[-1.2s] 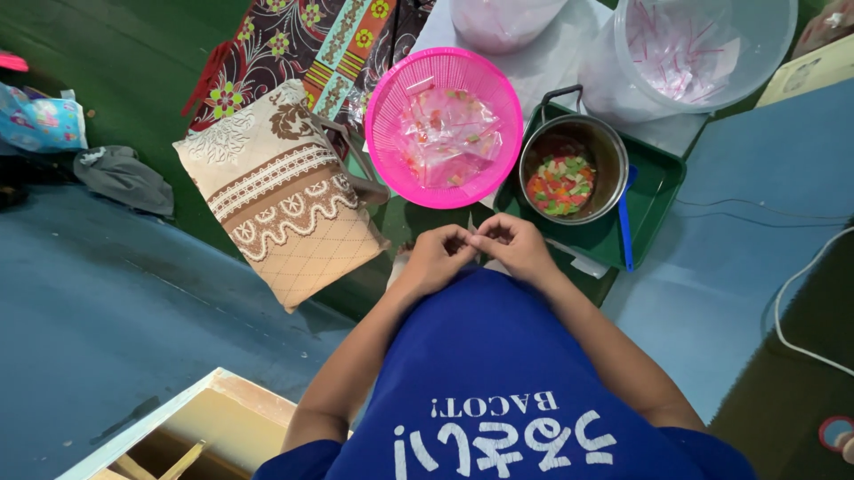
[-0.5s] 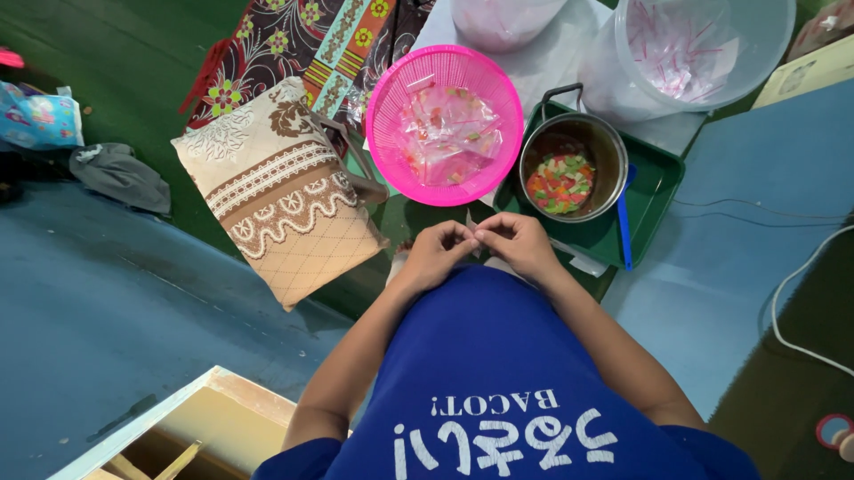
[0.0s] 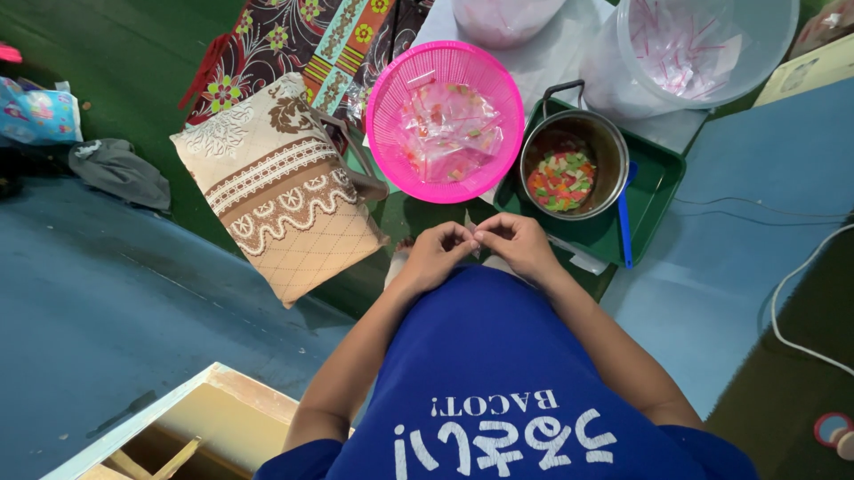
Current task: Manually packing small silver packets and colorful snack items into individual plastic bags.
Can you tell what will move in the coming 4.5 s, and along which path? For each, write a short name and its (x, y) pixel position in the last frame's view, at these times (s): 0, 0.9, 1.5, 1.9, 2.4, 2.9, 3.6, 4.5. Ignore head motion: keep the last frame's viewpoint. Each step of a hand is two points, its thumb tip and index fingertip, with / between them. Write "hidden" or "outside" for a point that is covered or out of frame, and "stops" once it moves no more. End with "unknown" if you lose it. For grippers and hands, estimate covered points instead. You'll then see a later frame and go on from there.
small clear plastic bag: (471, 232) (470, 241) (467, 235) (467, 240) (473, 227) (566, 161) (700, 110) hidden
left hand: (476, 247)/(474, 245) (466, 248)/(462, 248) (461, 240)/(455, 241) (462, 244)/(464, 237) (462, 237)/(463, 223) (461, 237)/(459, 225) (458, 229)/(458, 219) (426, 149)/(424, 145)
right hand: (478, 237)/(477, 230) (477, 243)/(478, 237) (474, 242)/(478, 236) (476, 245)/(479, 237) (490, 224)/(485, 215) (586, 166)/(586, 153) (724, 114)/(721, 97) (514, 219)/(517, 204)

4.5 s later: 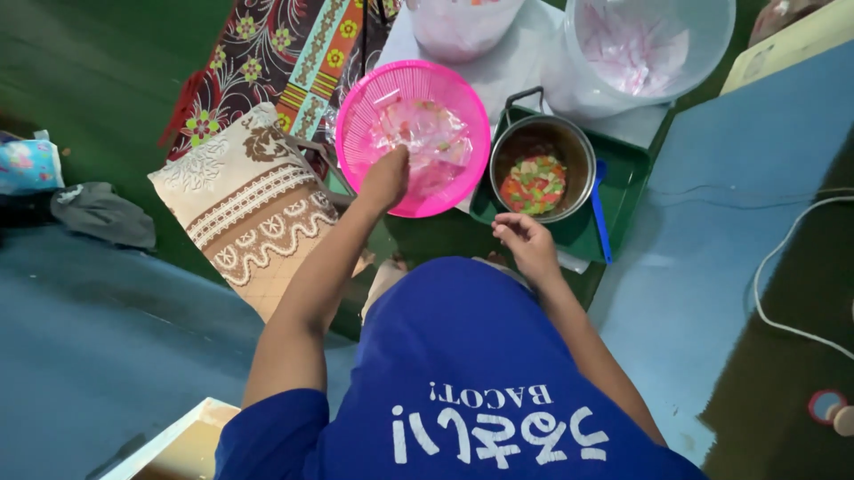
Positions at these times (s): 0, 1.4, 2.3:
small clear plastic bag: (408, 140) (458, 242) (436, 244)
left hand: (407, 168)/(405, 164) (458, 256)/(455, 252) (430, 253)/(432, 246)
right hand: (497, 229)/(498, 214) (455, 256)/(459, 245) (443, 252)/(442, 250)

